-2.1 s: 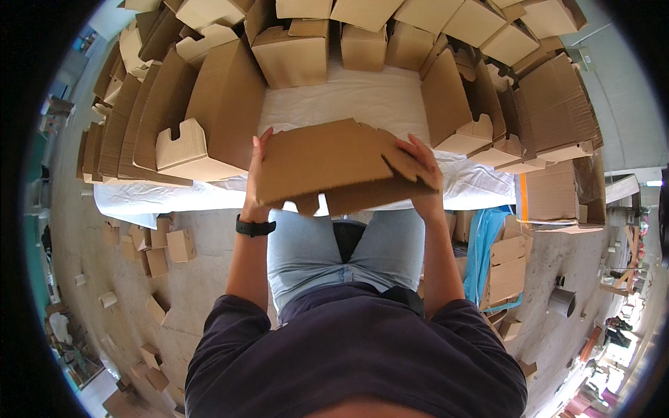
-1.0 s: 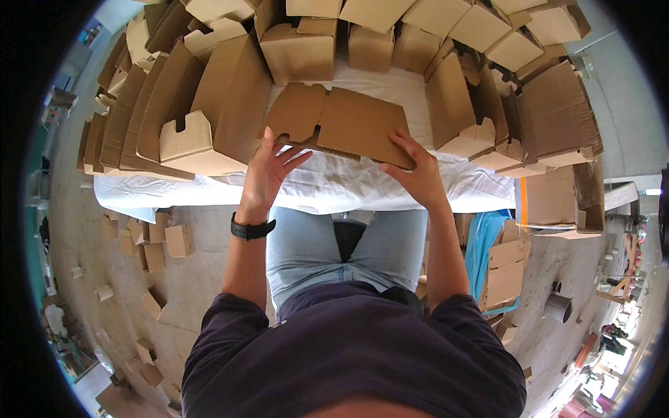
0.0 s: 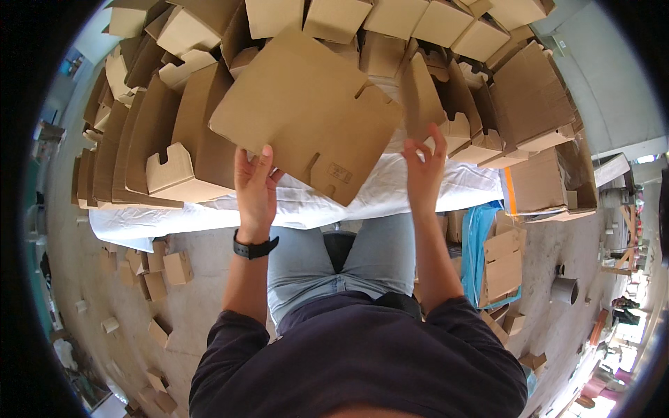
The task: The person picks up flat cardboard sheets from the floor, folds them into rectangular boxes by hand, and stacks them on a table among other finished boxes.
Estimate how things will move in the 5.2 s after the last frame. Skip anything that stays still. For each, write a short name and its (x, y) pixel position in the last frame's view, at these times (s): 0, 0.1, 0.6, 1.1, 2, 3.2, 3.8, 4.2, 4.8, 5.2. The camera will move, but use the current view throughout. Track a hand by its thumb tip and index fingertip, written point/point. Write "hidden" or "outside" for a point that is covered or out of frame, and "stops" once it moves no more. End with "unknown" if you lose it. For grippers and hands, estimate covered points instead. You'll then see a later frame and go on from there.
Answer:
brown folding cardboard box: (306, 115) (313, 121) (321, 124) (325, 129) (352, 128) (377, 197) (360, 158) (335, 143) (317, 147) (319, 151)
left hand: (266, 151)/(263, 132) (280, 156)/(273, 136) (310, 162)/(305, 137) (309, 159)/(304, 135) (310, 150)/(290, 107) (340, 253)/(336, 227) (303, 206)/(318, 168) (290, 157)/(279, 117) (282, 200)/(281, 170) (278, 209)/(284, 188)
right hand: (403, 143)/(417, 125) (358, 165)/(391, 125) (316, 184)/(336, 133) (326, 173)/(333, 142) (375, 184)/(383, 167) (474, 177)/(417, 180) (433, 170)/(408, 174) (375, 163)/(376, 165) (366, 162)/(368, 148) (376, 167)/(368, 156)

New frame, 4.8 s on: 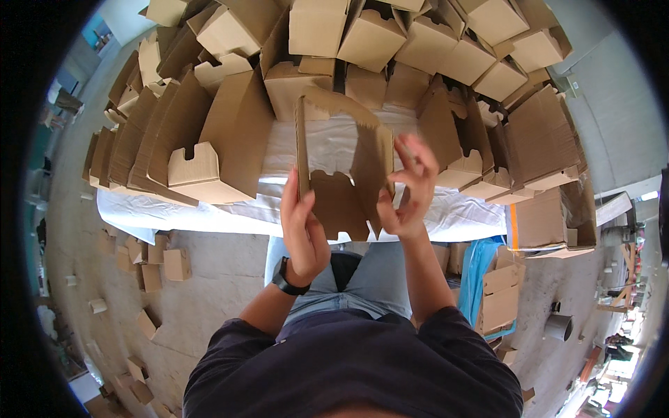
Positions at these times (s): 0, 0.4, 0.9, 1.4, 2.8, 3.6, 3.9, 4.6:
brown folding cardboard box: (345, 167) (345, 171) (353, 144) (358, 159) (359, 165) (367, 170) (360, 171) (358, 171)
left hand: (303, 213)/(309, 184) (297, 221)/(307, 202) (303, 157)/(324, 124) (317, 199)/(311, 149) (347, 219)/(350, 197) (351, 230)/(359, 222) (348, 240)/(363, 231) (352, 233)/(351, 212)
right hand: (387, 187)/(391, 175) (394, 193)/(390, 182) (414, 123)/(399, 101) (415, 136)/(401, 106) (373, 147)/(355, 130) (425, 167)/(408, 141) (394, 176)/(383, 148) (381, 170)/(386, 131)

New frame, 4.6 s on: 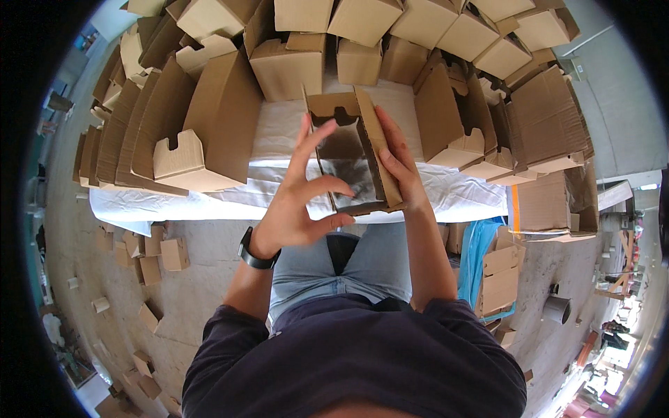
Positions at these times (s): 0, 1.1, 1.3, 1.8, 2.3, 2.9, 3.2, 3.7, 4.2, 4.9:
brown folding cardboard box: (352, 152) (356, 151) (357, 153) (355, 150) (356, 149) (355, 118) (355, 123) stops
left hand: (347, 218)/(346, 195) (344, 220)/(341, 173) (345, 223)/(342, 172) (346, 225)/(343, 167) (345, 224)/(340, 169) (346, 174)/(336, 119) (347, 178)/(336, 123) (351, 188)/(325, 124) (349, 186)/(350, 140) (356, 187)/(349, 132)
right hand: (377, 149)/(382, 108) (373, 160)/(368, 148) (395, 200)/(377, 150) (375, 218)/(371, 158) (376, 205)/(371, 158) (359, 160)/(370, 123) (362, 153)/(372, 126) (364, 155)/(367, 149) (370, 156)/(373, 145) (376, 159)/(373, 144)

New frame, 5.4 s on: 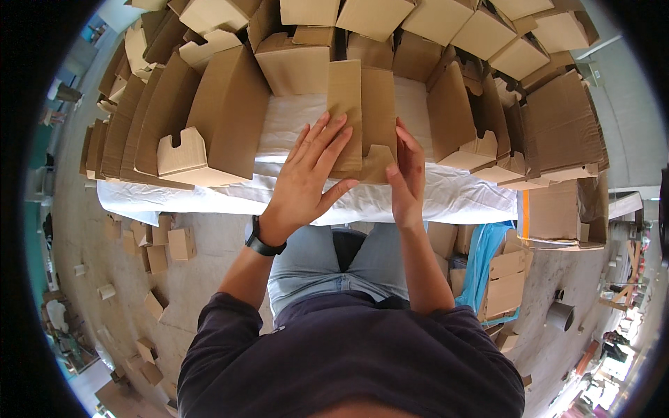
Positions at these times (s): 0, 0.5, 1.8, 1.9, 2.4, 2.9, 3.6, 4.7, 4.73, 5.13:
brown folding cardboard box: (363, 123) (362, 128) (363, 124) (364, 123) (364, 126) (363, 124) (365, 128) (371, 148) (370, 153) (382, 138)
left hand: (354, 181)/(348, 129) (353, 189)/(352, 139) (355, 170)/(352, 123) (352, 164)/(352, 124) (355, 159)/(353, 129) (346, 149)/(351, 114) (342, 152)/(327, 98) (318, 164)/(302, 129) (317, 172)/(308, 138) (337, 210)/(350, 183)
right hand: (385, 166)/(398, 130) (368, 182)/(384, 148) (374, 171)/(400, 128) (374, 170)/(400, 128) (382, 167)/(401, 129) (379, 171)/(396, 133) (382, 179)/(394, 153) (393, 194)/(412, 166) (389, 200)/(407, 170) (408, 161)/(433, 129)

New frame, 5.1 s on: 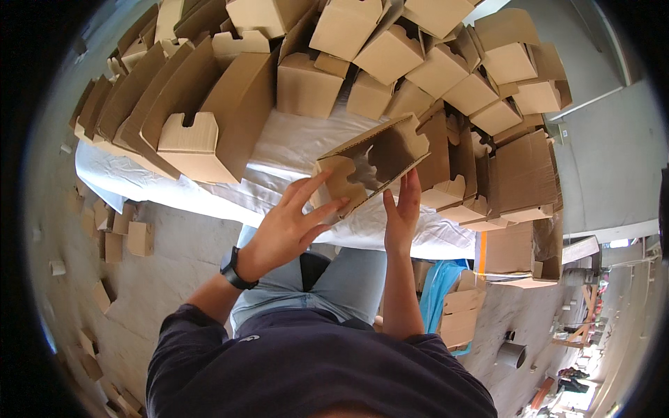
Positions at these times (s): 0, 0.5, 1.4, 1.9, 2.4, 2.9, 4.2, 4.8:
brown folding cardboard box: (371, 167) (377, 165) (358, 151) (360, 155) (356, 152) (357, 150) (357, 156) (355, 158)
left hand: (322, 224)/(342, 199) (333, 203)/(347, 170) (342, 207)/(347, 190) (338, 209)/(348, 202) (325, 201)/(330, 190) (330, 203)/(334, 193) (336, 208)/(336, 195) (338, 214)/(346, 162)
right hand: (387, 191)/(413, 167) (354, 202)/(366, 186) (404, 192)/(410, 186) (398, 152)/(390, 116) (390, 139)/(367, 102) (365, 147)/(354, 130) (367, 149)/(377, 136) (366, 148)/(379, 136)

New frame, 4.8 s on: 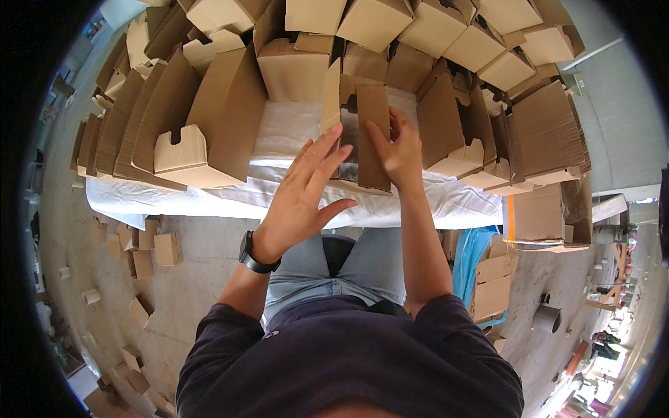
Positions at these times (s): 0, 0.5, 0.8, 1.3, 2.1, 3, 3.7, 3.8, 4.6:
left hand: (348, 199)/(344, 144) (341, 174)/(333, 146) (344, 183)/(342, 142) (343, 196)/(345, 152) (357, 199)/(348, 145) (350, 193)/(348, 154) (351, 193)/(347, 141) (351, 196)/(348, 145) (340, 95)/(344, 70)
right hand: (369, 123)/(382, 106) (372, 164)/(383, 124) (359, 181)/(383, 129) (367, 174)/(379, 134) (382, 171)/(390, 133) (358, 158)/(379, 133) (370, 180)/(377, 135) (369, 179)/(377, 136) (370, 159)/(381, 130)

